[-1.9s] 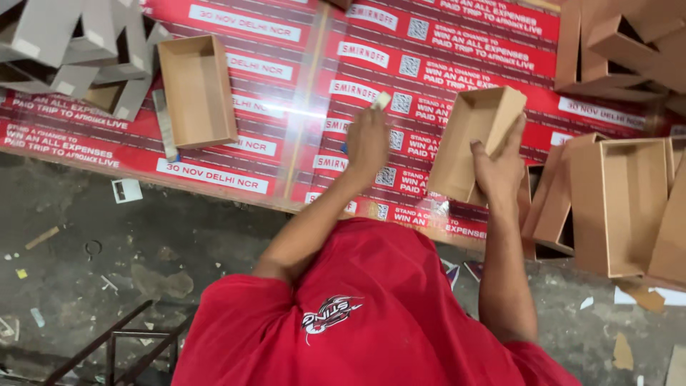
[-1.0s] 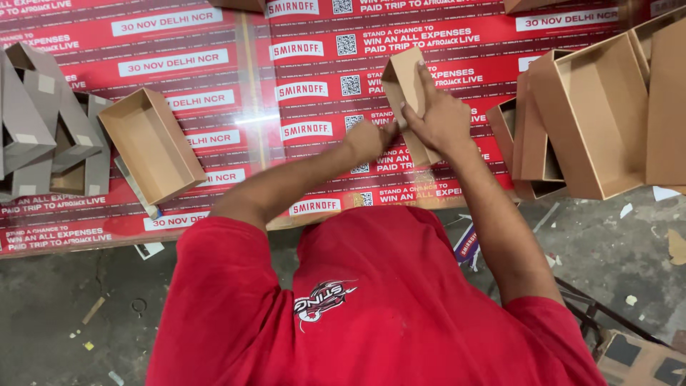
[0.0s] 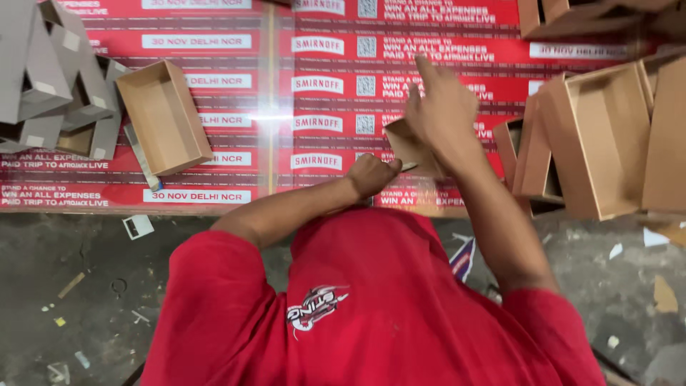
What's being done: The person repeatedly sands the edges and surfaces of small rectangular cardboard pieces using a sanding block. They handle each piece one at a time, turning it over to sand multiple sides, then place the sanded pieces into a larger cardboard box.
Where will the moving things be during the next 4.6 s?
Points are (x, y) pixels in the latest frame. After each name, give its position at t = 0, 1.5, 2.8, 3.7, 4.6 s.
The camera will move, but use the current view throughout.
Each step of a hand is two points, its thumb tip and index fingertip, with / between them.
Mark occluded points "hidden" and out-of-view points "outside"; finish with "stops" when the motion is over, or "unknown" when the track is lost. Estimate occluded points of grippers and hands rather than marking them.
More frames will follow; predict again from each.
brown cardboard box: (416, 139) (423, 69) (382, 106) (380, 109) (373, 105)
sanding stick with blue handle: (401, 167) (366, 151) (373, 160) (358, 81) (341, 105)
left hand: (386, 171)/(389, 162) (365, 154)/(364, 141) (384, 171)/(395, 162) (389, 91)/(395, 89) (350, 107)/(360, 88)
right hand: (412, 90)/(425, 56) (418, 74)/(455, 39) (390, 160)/(390, 153) (389, 162)/(388, 152) (378, 144)/(378, 124)

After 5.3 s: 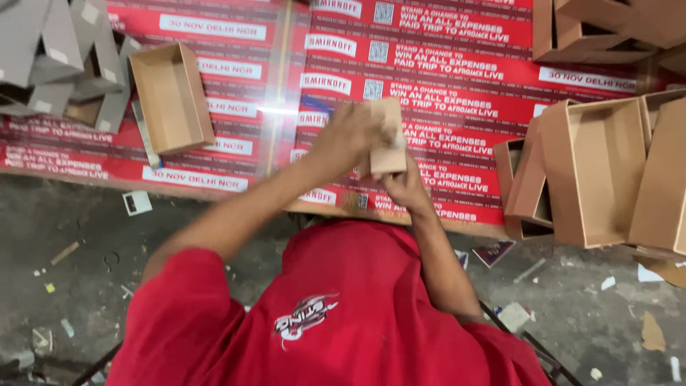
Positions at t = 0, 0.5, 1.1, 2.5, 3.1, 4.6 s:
brown cardboard box: (384, 137) (385, 141) (387, 137) (383, 116) (392, 120) (412, 123)
sanding stick with blue handle: (348, 116) (352, 126) (370, 78) (367, 177) (363, 70) (384, 90)
left hand: (380, 148)/(397, 134) (391, 122)/(378, 119) (393, 96)/(409, 88) (382, 180)/(398, 169) (385, 63)/(375, 58) (417, 101)/(408, 86)
right hand: (377, 172)/(379, 153) (388, 167)/(380, 150) (376, 187)/(377, 177) (379, 182)/(381, 175) (389, 173)/(384, 167) (409, 146)/(407, 128)

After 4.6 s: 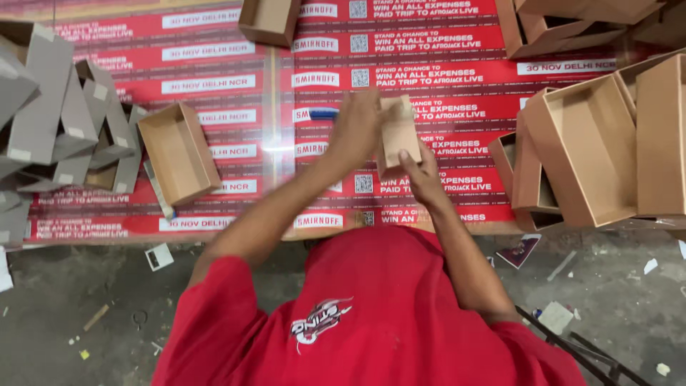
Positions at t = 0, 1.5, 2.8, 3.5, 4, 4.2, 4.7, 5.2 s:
brown cardboard box: (398, 135) (472, 101) (605, 136) stops
brown cardboard box: (179, 152) (179, 152) (257, 139) (370, 131) (382, 119) (378, 120) (381, 118) (364, 114)
sanding stick with blue handle: (357, 112) (348, 200) (306, 203) (332, 192) (345, 116) (354, 127) (355, 137) (365, 151)
left hand: (395, 114)/(385, 102) (357, 207)/(370, 192) (273, 164)/(270, 137) (334, 201)/(329, 192) (339, 133)/(339, 126) (358, 141)/(356, 134) (352, 148)/(354, 140) (356, 168)/(359, 156)
right hand: (397, 158)/(394, 141) (489, 193)/(473, 180) (369, 207)/(359, 185) (407, 134)/(406, 134) (393, 156)/(388, 117) (388, 154)/(387, 117) (377, 139)/(390, 93) (381, 136)/(384, 91)

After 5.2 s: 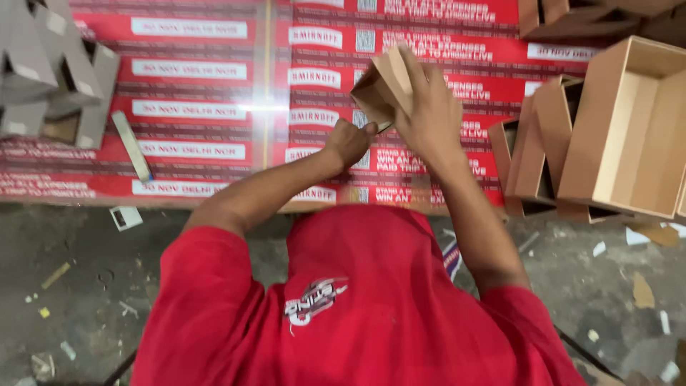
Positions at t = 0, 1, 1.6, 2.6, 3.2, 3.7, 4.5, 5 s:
brown cardboard box: (386, 88) (388, 85) (393, 72) (392, 114) (392, 111) (397, 122) (422, 134) (426, 138)
sanding stick with blue handle: (375, 128) (347, 105) (342, 158) (376, 75) (368, 139) (396, 81) (383, 59) (389, 167)
left hand: (361, 145)/(365, 133) (352, 118)/(355, 110) (346, 160)/(347, 154) (397, 96)/(407, 90) (394, 133)/(391, 125) (390, 82)/(409, 66) (406, 66)/(420, 59) (382, 166)/(410, 160)
right hand: (403, 114)/(414, 64) (407, 115)/(424, 92) (363, 123)/(381, 103) (385, 170)/(388, 155) (389, 166)/(388, 153) (391, 169)/(390, 153) (400, 166)/(406, 146) (402, 175)/(409, 136)

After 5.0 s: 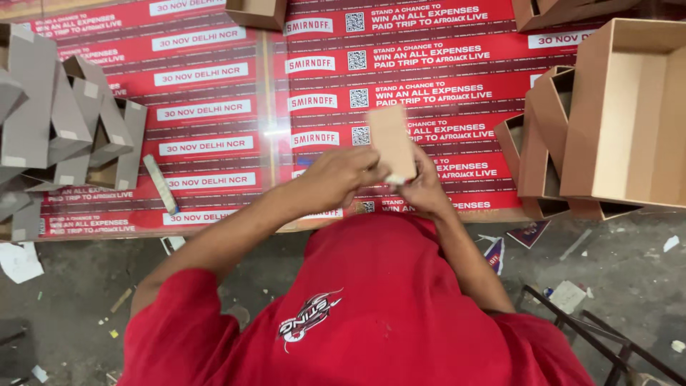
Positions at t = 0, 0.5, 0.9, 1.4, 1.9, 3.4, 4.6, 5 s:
brown cardboard box: (391, 144) (380, 141) (379, 137) (388, 142) (363, 143) (360, 172) (379, 141) (378, 143)
sanding stick with blue handle: (354, 176) (349, 168) (363, 176) (370, 90) (338, 162) (378, 196) (350, 63) (363, 186)
left hand: (358, 175)/(384, 166) (353, 176)/(363, 158) (378, 166)/(384, 156) (397, 85)/(384, 81) (341, 169)/(341, 151) (378, 199)/(396, 182) (371, 62)/(364, 61) (381, 177)/(385, 171)
right hand: (384, 182)/(390, 143) (392, 183)/(387, 161) (387, 187)/(387, 169) (393, 183)/(395, 164) (376, 151)/(368, 136) (396, 200)/(370, 161) (385, 199)/(385, 183) (389, 202)/(387, 181)

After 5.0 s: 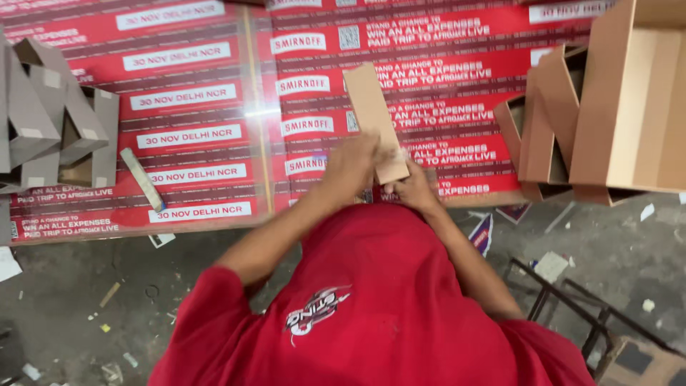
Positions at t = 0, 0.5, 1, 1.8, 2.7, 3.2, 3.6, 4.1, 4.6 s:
brown cardboard box: (375, 121) (338, 117) (352, 111) (406, 125) outside outside stops
brown cardboard box: outside outside outside outside outside outside outside (359, 74) (379, 111)
sanding stick with blue handle: (359, 166) (304, 178) (301, 135) (332, 170) (329, 155) (322, 151) (299, 156) (299, 156) (296, 162)
left hand: (377, 157)/(381, 150) (327, 162)/(329, 144) (350, 118)/(351, 98) (327, 170)/(329, 157) (324, 151)/(324, 135) (324, 150)/(320, 130) (276, 10)/outside (346, 130)/(351, 115) (315, 156)/(306, 147)
right hand: (385, 182)/(383, 160) (355, 150)/(347, 133) (363, 151)/(359, 130) (400, 200)/(383, 184) outside unknown

